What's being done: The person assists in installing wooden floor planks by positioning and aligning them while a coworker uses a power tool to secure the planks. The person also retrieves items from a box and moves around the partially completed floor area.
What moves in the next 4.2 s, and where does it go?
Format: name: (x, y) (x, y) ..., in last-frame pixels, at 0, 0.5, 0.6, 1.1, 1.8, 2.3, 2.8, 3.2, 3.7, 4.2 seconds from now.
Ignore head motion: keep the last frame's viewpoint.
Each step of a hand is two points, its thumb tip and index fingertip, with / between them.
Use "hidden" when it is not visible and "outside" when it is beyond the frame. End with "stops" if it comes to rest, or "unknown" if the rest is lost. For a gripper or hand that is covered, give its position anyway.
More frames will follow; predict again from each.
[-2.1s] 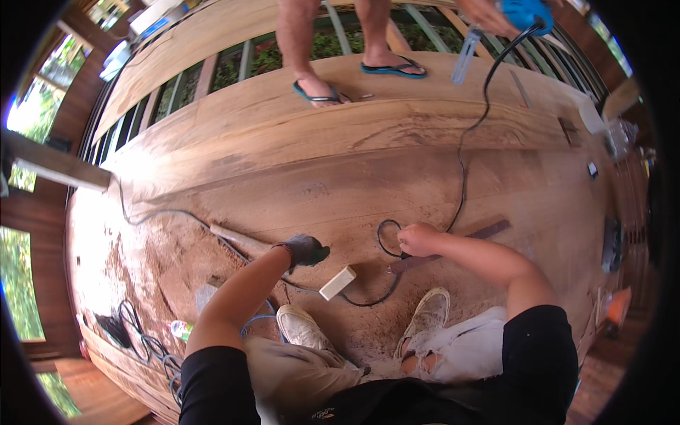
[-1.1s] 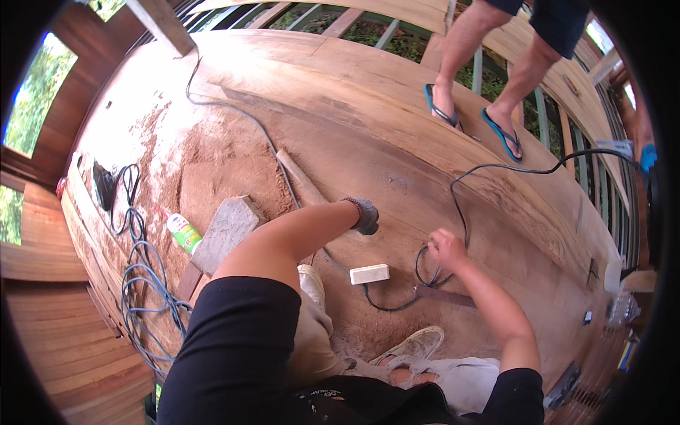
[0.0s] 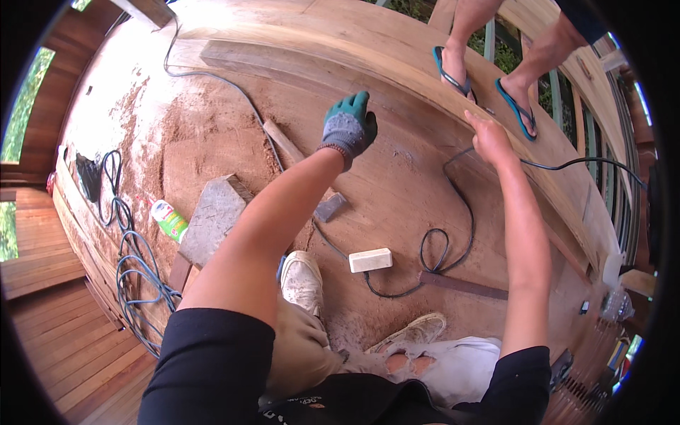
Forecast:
long wooden plank: (414, 90) (419, 84) (420, 82) (419, 85) (419, 111) (425, 115) stops
black power tool cord: (467, 207) (467, 207) (467, 207) (467, 207) (467, 207) (467, 207) (488, 211) (475, 206) (493, 219) (444, 235)
left hand: (369, 113)/(365, 97) (378, 118)/(374, 100) (380, 120)/(375, 102) (377, 118)/(375, 96) (378, 138)/(385, 111) (376, 147)/(385, 121) (358, 181)/(360, 168) (335, 143)/(325, 143) (325, 135)/(320, 136) (312, 127)/(305, 131)
right hand: (481, 134)/(468, 109) (485, 126)/(469, 106) (486, 126)/(470, 103) (483, 128)/(467, 108) (451, 164)/(447, 143) (444, 176)/(440, 153) (470, 225)/(469, 216) (469, 223)/(469, 212) (457, 228)/(457, 226) (439, 226)/(438, 220)

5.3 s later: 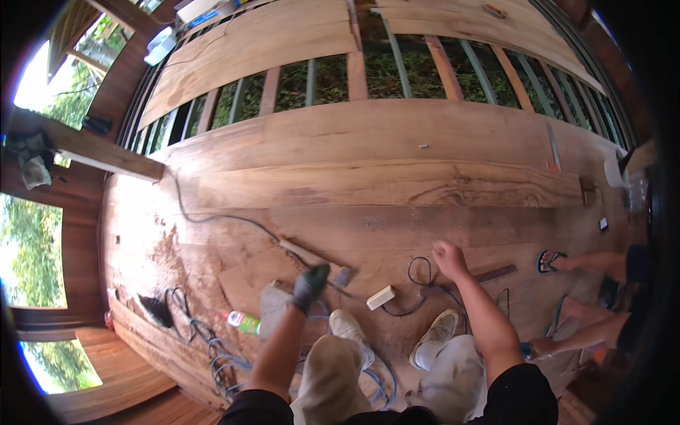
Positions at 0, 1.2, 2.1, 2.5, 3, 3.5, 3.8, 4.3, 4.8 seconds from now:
large cardboard box: (202, 8) (202, 8) (202, 8) (202, 8) (202, 8) (202, 8) (202, 8) (235, 2) (240, 5)
left hand: (326, 275)/(328, 268) (218, 289)/(217, 288) (187, 35)/(191, 36) (196, 54)/(196, 61) outside (217, 10)/(219, 11) outside outside/(213, 4) outside
right hand: (435, 251)/(435, 247) (388, 114)/(391, 117) (316, 16)/(321, 17) outside outside outside outside outside outside

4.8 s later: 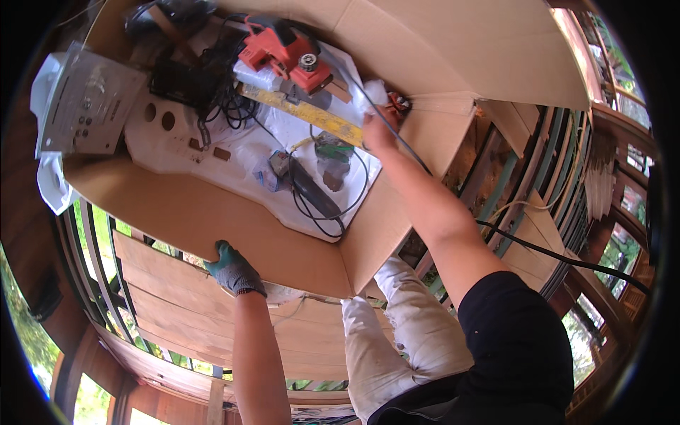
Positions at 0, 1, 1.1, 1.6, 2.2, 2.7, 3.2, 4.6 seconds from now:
large cardboard box: (287, 143) (267, 131) (248, 141) (247, 143) (262, 150) (243, 176) (248, 184) (219, 217)
clear plastic bag: (372, 98) (336, 186) (325, 163) (316, 157) (381, 160) (370, 118) stops
black angle grinder: (305, 183) (305, 183) (305, 183) (305, 183) (305, 183) (305, 183) (309, 173) (252, 127)
right hand: (366, 116)/(373, 110) (288, 303)/(289, 295) (302, 249)/(302, 238) (329, 163)/(316, 146) (380, 154)/(376, 149) (356, 147)/(348, 119) (321, 190)/(323, 182) (282, 175)/(285, 160)

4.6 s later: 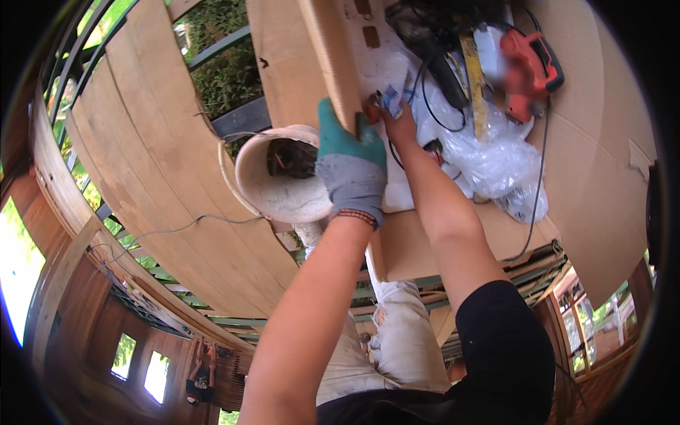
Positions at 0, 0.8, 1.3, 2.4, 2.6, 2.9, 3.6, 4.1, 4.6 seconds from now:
large cardboard box: (446, 117) (485, 102) (507, 61) (500, 55) (505, 76) (458, 185) (342, 178) (342, 178) hidden
small blue plastic packet: (395, 98) (459, 88) hidden hidden hidden hidden hidden hidden hidden
left hand: (362, 117)/(338, 102) (352, 124)/(326, 110) (345, 124)/(323, 106) (349, 120)/(317, 108) (374, 111)/(344, 94) (345, 191)/(334, 174) (378, 332)/(379, 323) (296, 348)/(302, 339) (260, 342)/(264, 336)
right hand: (387, 110)/(399, 103) (453, 124)/(454, 113) (418, 248)/(421, 236) (418, 252)/(424, 250) (426, 243)/(431, 241) (439, 225)/(445, 223) (371, 254)/(376, 239) (233, 301)/(235, 288) (162, 233)/(160, 226)

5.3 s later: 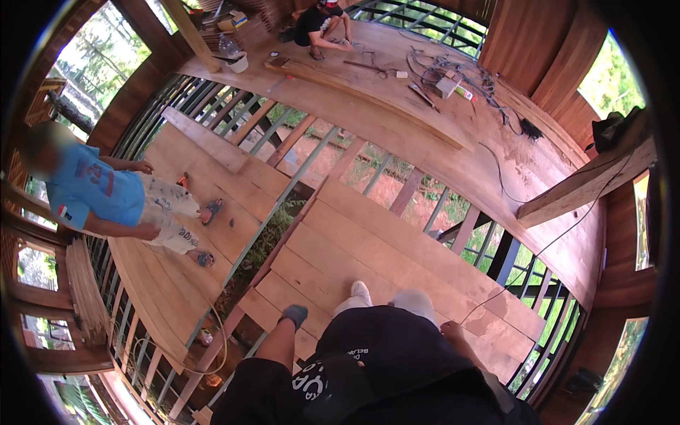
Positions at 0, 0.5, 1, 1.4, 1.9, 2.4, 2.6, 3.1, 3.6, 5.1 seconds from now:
left hand: (304, 310)/(302, 315) (343, 234)/(343, 240) (336, 238)/(338, 243) (361, 173)/(361, 183) (454, 167)/(456, 168) (395, 148)/(393, 150) (388, 139)/(385, 141) (386, 144)/(383, 146) (394, 119)/(386, 122) (399, 112)/(385, 111)
right hand: (440, 326)/(440, 327) (461, 267)/(462, 269) (447, 194)/(450, 198) (442, 152)/(444, 154) (433, 134)/(433, 135) (425, 119)/(431, 108) (419, 117)/(427, 112) (420, 116)/(428, 113) (419, 122)/(424, 120) (419, 124)/(423, 123)

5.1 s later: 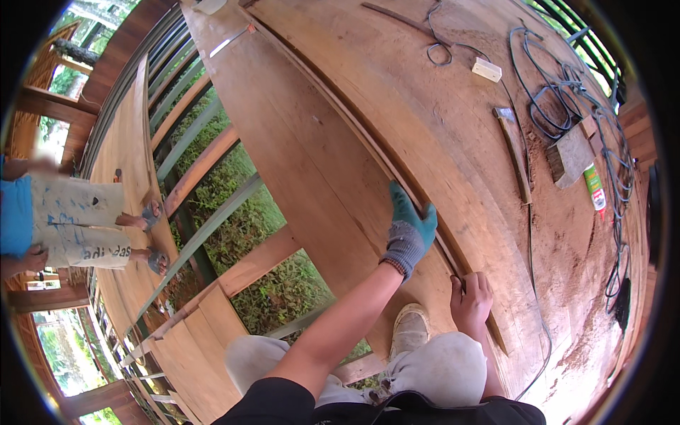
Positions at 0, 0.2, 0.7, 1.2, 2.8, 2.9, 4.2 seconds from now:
long wooden plank: (367, 133) (366, 136) (362, 132) (363, 131) (410, 100) stops
left hand: (429, 205)/(391, 184) (436, 199)/(400, 178) (440, 194)/(406, 173) (438, 196)/(406, 175) (368, 287)/(365, 285) (367, 287)/(364, 284) (202, 335)/(197, 341)
right hand: (456, 278)/(465, 285) (465, 272)/(474, 279) (473, 267)/(478, 274) (471, 268)/(478, 276) (528, 232)/(542, 211) (528, 232)/(541, 210) (335, 216)/(336, 191)

